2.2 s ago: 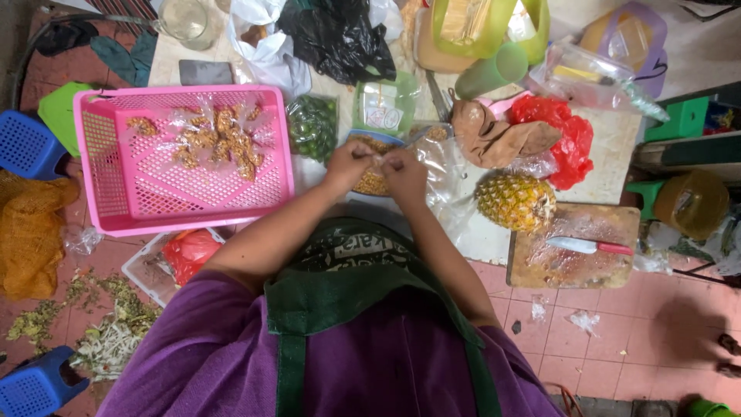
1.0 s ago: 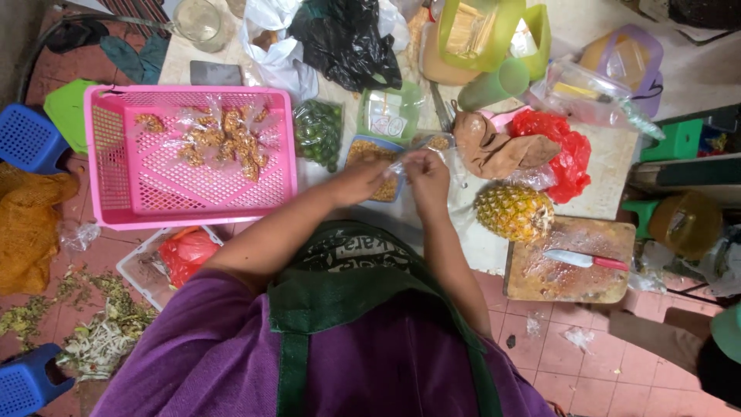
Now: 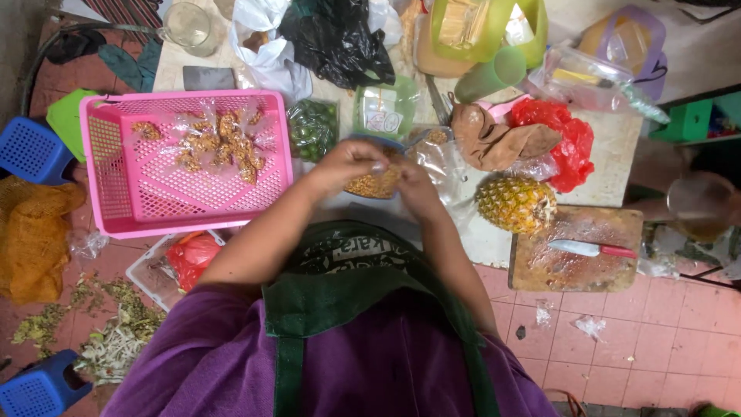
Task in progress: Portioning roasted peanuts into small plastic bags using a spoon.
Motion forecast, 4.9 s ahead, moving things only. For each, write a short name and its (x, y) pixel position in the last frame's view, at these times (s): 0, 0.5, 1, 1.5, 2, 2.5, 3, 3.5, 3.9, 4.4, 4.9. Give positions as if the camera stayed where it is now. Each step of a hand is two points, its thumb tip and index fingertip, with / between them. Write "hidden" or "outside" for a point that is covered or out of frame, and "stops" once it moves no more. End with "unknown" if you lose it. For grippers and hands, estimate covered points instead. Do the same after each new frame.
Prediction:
small clear plastic bag of peanuts: (384, 167) (391, 155) (392, 161) (382, 166) (383, 169) (234, 126) hidden hidden hidden hidden hidden
left hand: (378, 163)/(385, 161) (376, 164)/(381, 160) (384, 160)/(387, 157) (382, 161)/(385, 164) (382, 166)/(388, 170) (277, 138)/(268, 138) (369, 153)/(377, 136) (371, 140)/(376, 138) (364, 141)/(362, 141) (368, 142)/(364, 149) (371, 159)/(362, 123)
right hand: (386, 176)/(382, 174) (400, 157)/(410, 147) (388, 167)/(396, 162) (389, 172)/(394, 158) (385, 169)/(388, 165) (424, 106)/(438, 103) (387, 150)/(396, 149) (398, 150)/(399, 162) (401, 153)/(407, 149) (386, 157)/(388, 154) (374, 165)/(383, 153)

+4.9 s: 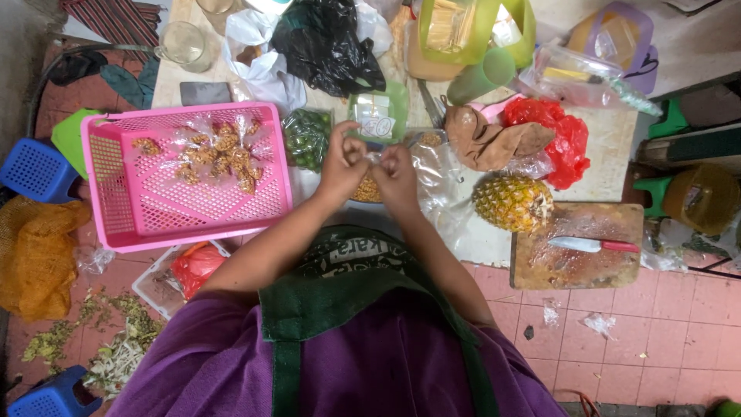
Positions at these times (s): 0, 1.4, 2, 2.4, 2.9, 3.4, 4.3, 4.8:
small clear plastic bag of peanuts: (373, 159) (343, 155) (344, 156) (355, 171) (352, 169) (351, 170) (369, 174) (375, 172)
metal spoon: hidden (384, 148) (405, 158) (377, 163) (392, 162) (405, 168) hidden hidden
left hand: (369, 163)/(357, 129) (346, 153)/(350, 143) (352, 152)/(351, 153) (360, 156)/(364, 160) (362, 168)/(361, 161) (358, 158)/(360, 164) (365, 165)/(371, 163) (363, 168)/(364, 159)
right hand: (371, 169)/(380, 158) (412, 142)/(400, 146) (444, 144)/(429, 149) (399, 159)/(393, 158) (426, 155)/(416, 157) (450, 157)/(438, 160) (375, 174)/(373, 164) (397, 165)/(396, 158)

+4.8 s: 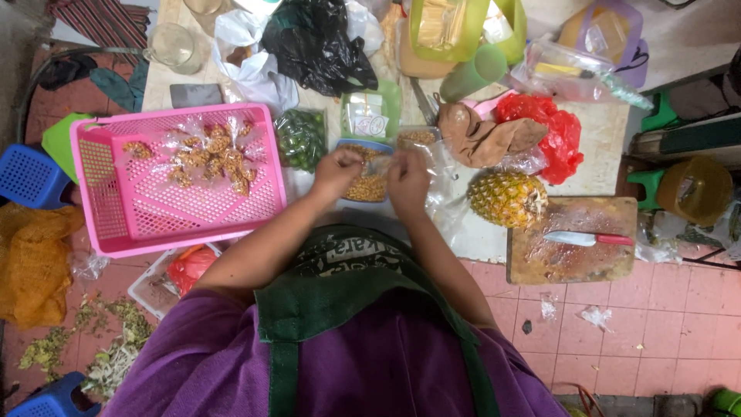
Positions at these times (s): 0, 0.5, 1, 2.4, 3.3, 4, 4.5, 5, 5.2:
small clear plastic bag of peanuts: (373, 169) (373, 166) (377, 168) (370, 171) (377, 168) (368, 174) (361, 181) (288, 141) (219, 131)
left hand: (360, 166)/(362, 157) (360, 170)/(367, 152) (369, 178)/(379, 158) (369, 161)/(374, 155) (367, 165)/(374, 161) (364, 176)/(371, 176) (362, 175)/(367, 173) (293, 163)/(293, 160) (243, 140)/(227, 128)
right hand: (395, 162)/(394, 155) (393, 160)/(397, 145) (385, 157)/(382, 152) (373, 176)/(363, 170) (369, 173)/(377, 171) (367, 180)/(375, 170) (363, 180)/(366, 176) (360, 121)/(364, 118) (356, 130)/(361, 126)

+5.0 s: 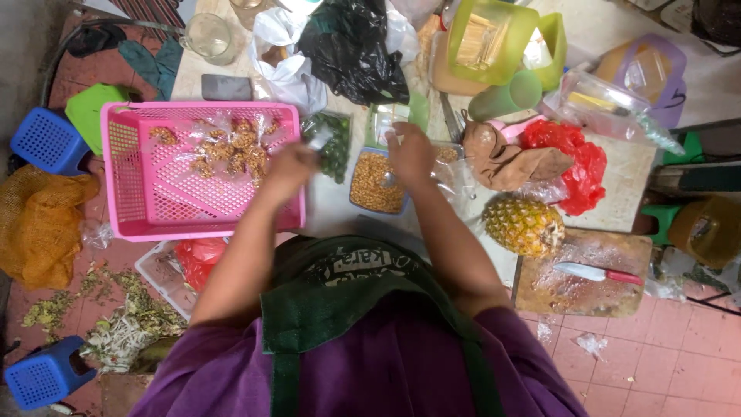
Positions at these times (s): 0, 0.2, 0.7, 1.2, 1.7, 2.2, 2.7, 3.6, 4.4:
small clear plastic bag of peanuts: (313, 144) (249, 128) hidden hidden hidden hidden hidden hidden hidden
small clear plastic bag of peanuts: hidden hidden (393, 127) (442, 129) (399, 147) (392, 157) (391, 158) (365, 149) (364, 152)
metal spoon: (393, 176) (393, 176) (393, 176) (393, 176) (393, 176) hidden hidden (406, 164) (407, 164)
left hand: (315, 165)/(315, 162) (271, 139)/(257, 125) (387, 140)/(382, 106) (373, 125)/(380, 124) (390, 140)/(391, 137) (389, 149)/(377, 151) (389, 160)/(383, 142) (365, 144)/(374, 136) (368, 148)/(367, 149)
right hand: (387, 133)/(391, 130) (380, 139)/(386, 136) (401, 134)/(404, 134) (462, 124)/(454, 130) (403, 153)/(420, 149) (399, 158)/(398, 154) (398, 166)/(406, 157) (427, 164)/(433, 156) (439, 159)/(430, 157)

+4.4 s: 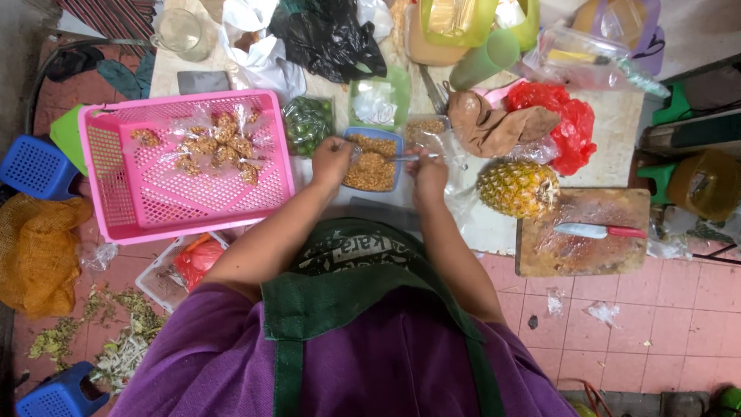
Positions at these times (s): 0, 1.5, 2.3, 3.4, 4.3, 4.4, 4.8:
small clear plastic bag of peanuts: (346, 149) (355, 158) (371, 171) (382, 171) (371, 173) (375, 171) (372, 160)
metal spoon: (391, 156) (411, 159) (399, 150) stops
left hand: (350, 145)/(349, 146) (360, 153)/(367, 154) (372, 162)/(372, 156) (374, 176)/(372, 165) (369, 175)/(379, 164) (371, 173)/(374, 170) (369, 151)/(376, 147)
right hand: (423, 147)/(414, 147) (443, 150)/(434, 150) (372, 171)/(375, 161) (380, 168)/(386, 147) (386, 172)/(375, 146) (378, 177)/(372, 155) (383, 171)/(377, 179)

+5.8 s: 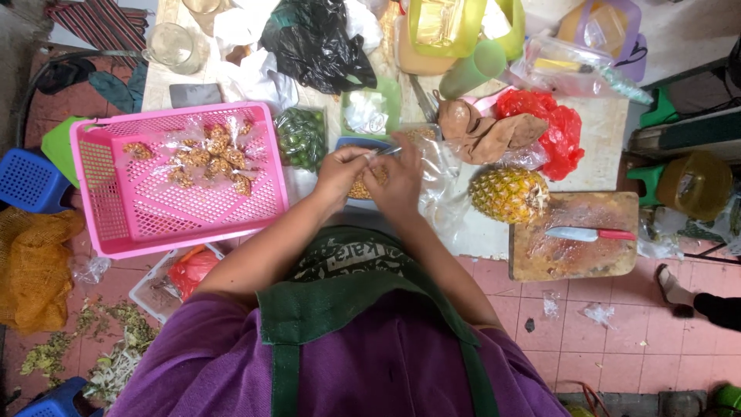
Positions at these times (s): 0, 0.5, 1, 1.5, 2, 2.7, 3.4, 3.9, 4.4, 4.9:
small clear plastic bag of peanuts: (370, 162) (374, 167) (367, 170) (374, 168) (226, 131) hidden hidden hidden hidden hidden
left hand: (369, 158)/(374, 156) (370, 165)/(372, 161) (367, 163)/(370, 168) (370, 169)/(374, 177) (265, 149)/(259, 131) (358, 143)/(363, 139) (333, 139)/(335, 139) (366, 154)/(365, 152) (354, 151)/(346, 141) (366, 155)/(356, 135)
right hand: (367, 171)/(375, 168) (378, 170)/(385, 172) (371, 174)/(374, 162) (386, 164)/(386, 162) (368, 129)/(375, 107) (397, 146)/(393, 148) (391, 146)/(392, 146) (378, 154)/(378, 154) (381, 152)/(387, 146) (374, 156)/(387, 143)

